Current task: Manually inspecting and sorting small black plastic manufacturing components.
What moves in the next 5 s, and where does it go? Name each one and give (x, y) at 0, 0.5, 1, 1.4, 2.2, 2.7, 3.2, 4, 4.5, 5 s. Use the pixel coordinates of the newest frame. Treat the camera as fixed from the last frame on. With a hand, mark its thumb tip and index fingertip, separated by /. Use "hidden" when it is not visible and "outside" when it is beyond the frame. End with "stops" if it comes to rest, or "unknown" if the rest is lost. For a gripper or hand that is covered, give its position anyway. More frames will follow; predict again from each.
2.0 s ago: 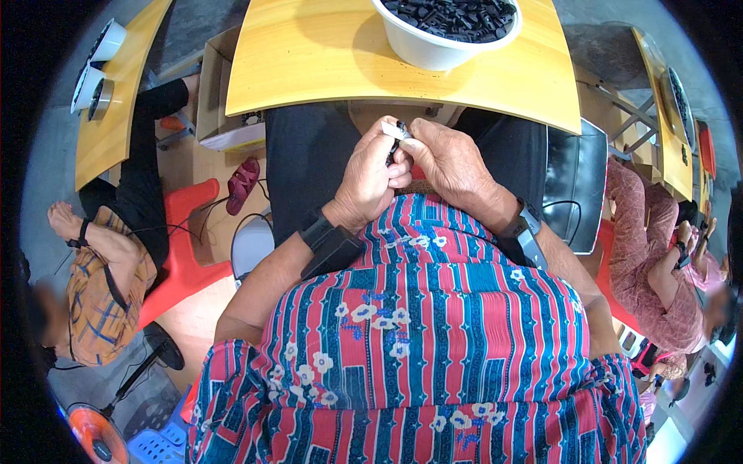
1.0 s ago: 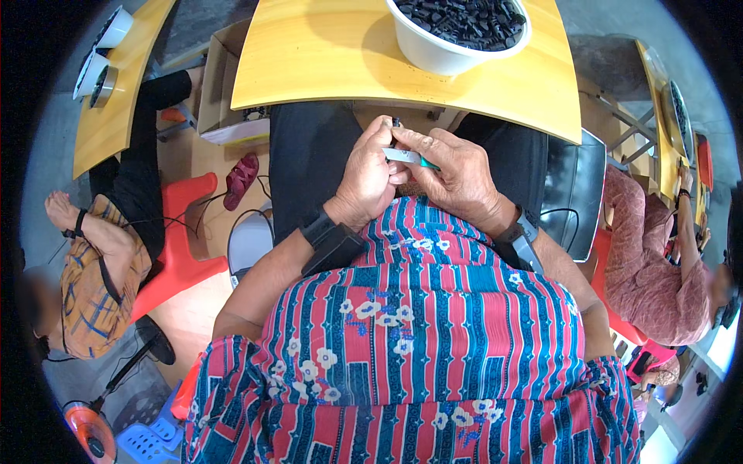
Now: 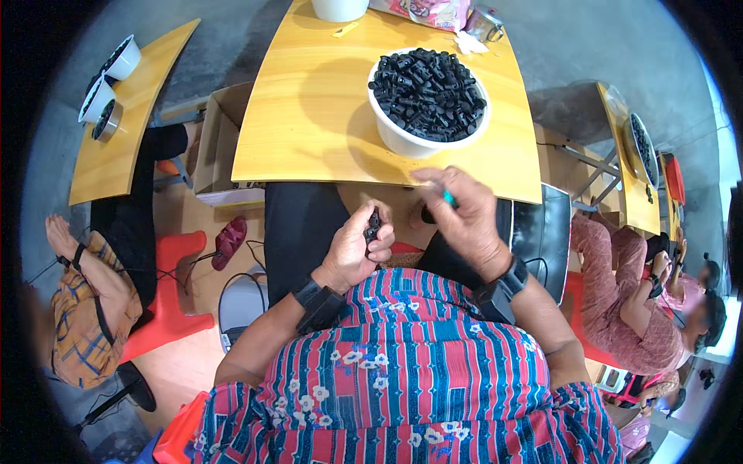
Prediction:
green-handled knife: (445, 193) (443, 110) (432, 110) (439, 107) (468, 107) (466, 160) (432, 203) (430, 206) (414, 207) (391, 220)
small black plastic part: (375, 218) (380, 226) (379, 227) (379, 227) (378, 227) (375, 234) hidden hidden hidden hidden
small black plastic part: hidden hidden hidden hidden (444, 110) (427, 167) (399, 204) (392, 210) (393, 216) (384, 211)
left hand: (367, 202)/(380, 217) (379, 211)/(389, 217) (377, 210)/(390, 218) (376, 209)/(390, 221) (377, 209)/(390, 218) (377, 210)/(387, 213) (382, 208)/(394, 202) (384, 209)/(393, 207) (384, 207)/(404, 205) (374, 201)/(385, 215)
right hand: (427, 192)/(419, 177) (444, 121)/(437, 101) (434, 124)/(424, 108) (433, 126)/(427, 108) (450, 121)/(453, 108) (432, 181)/(436, 170) (406, 219)/(413, 209) (399, 227)/(406, 202) (396, 232)/(396, 206) (398, 227)/(403, 223)

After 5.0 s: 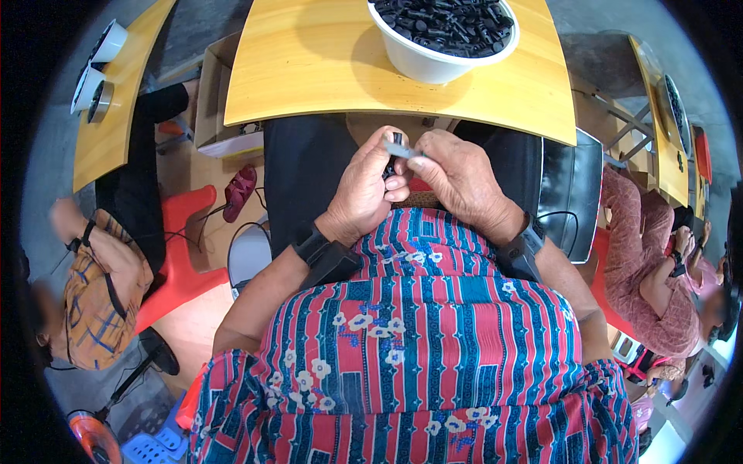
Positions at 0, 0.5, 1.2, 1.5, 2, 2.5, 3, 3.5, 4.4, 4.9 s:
left hand: (385, 131)/(399, 147) (388, 130)/(402, 148) (392, 136)/(404, 148) (393, 138)/(404, 147) (393, 143)/(402, 149) (390, 137)/(403, 153) (390, 141)/(405, 153) (391, 144)/(407, 151) stops

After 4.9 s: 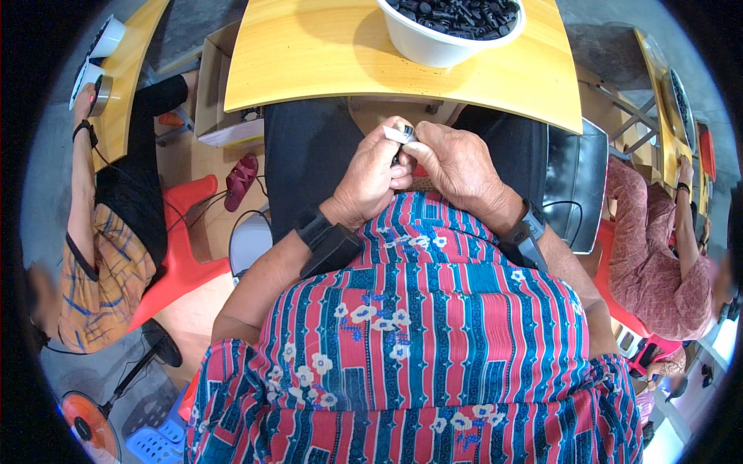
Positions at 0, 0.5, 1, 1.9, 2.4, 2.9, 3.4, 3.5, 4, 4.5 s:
green-handled knife: (401, 137) (432, 139) (411, 149) (421, 153) (409, 141) (407, 140) stops
small black plastic part: (407, 132) (399, 128) (392, 130) (389, 125) (402, 128) stops
left hand: (396, 124)/(406, 136) (386, 118)/(407, 129) (378, 116)/(402, 126) (375, 114)/(393, 127) (390, 116)/(404, 134) (393, 120)/(406, 133) (394, 122)/(407, 135) stops
right hand: (408, 148)/(420, 146) (415, 146)/(415, 120) (404, 157)/(400, 116) (407, 170)/(409, 143) (410, 152)/(425, 145) (410, 151)/(424, 146) stops

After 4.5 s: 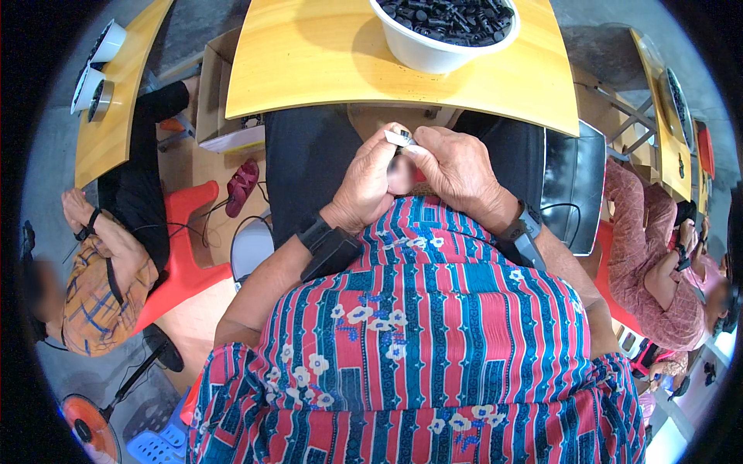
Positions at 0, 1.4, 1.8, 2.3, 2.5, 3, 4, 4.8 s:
green-handled knife: (402, 140) (669, 192) (580, 113) outside (525, 20) (519, 17) outside outside
white bowl of black parts: (443, 27) (443, 27) (443, 27) (435, 14) (437, 18) (439, 24) outside outside
left hand: (393, 131)/(401, 143) (492, 120)/(512, 141) (402, 131)/(429, 140) (394, 135)/(420, 137) (396, 133)/(421, 135) (367, 76)/(366, 59) outside outside
right hand: (408, 151)/(420, 152) (661, 194)/(641, 186) (555, 95)/(554, 84) (493, 2)/outside (498, 16)/(507, 18) (504, 13)/(490, 17) outside outside

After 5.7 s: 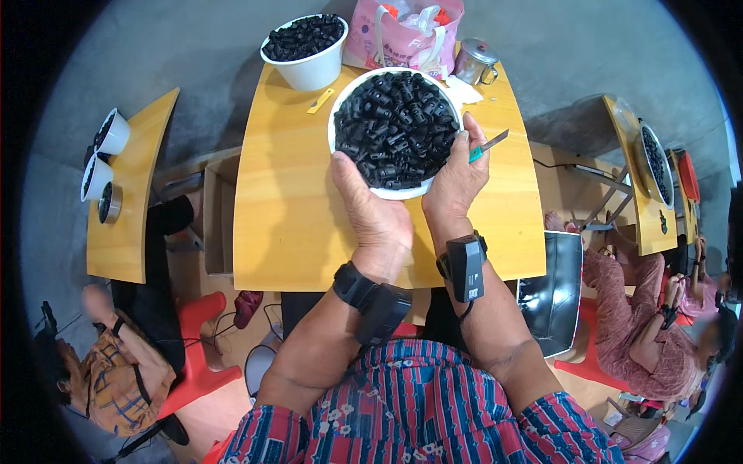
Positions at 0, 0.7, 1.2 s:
green-handled knife: (483, 148) (471, 139) (470, 138)
white bowl of black parts: (396, 132) (391, 111) (386, 109)
left hand: (335, 157)/(356, 135) (326, 136)/(351, 114) (316, 134)/(343, 110)
right hand: (461, 133)/(465, 116) (450, 124)/(458, 106) (459, 120)/(454, 103)

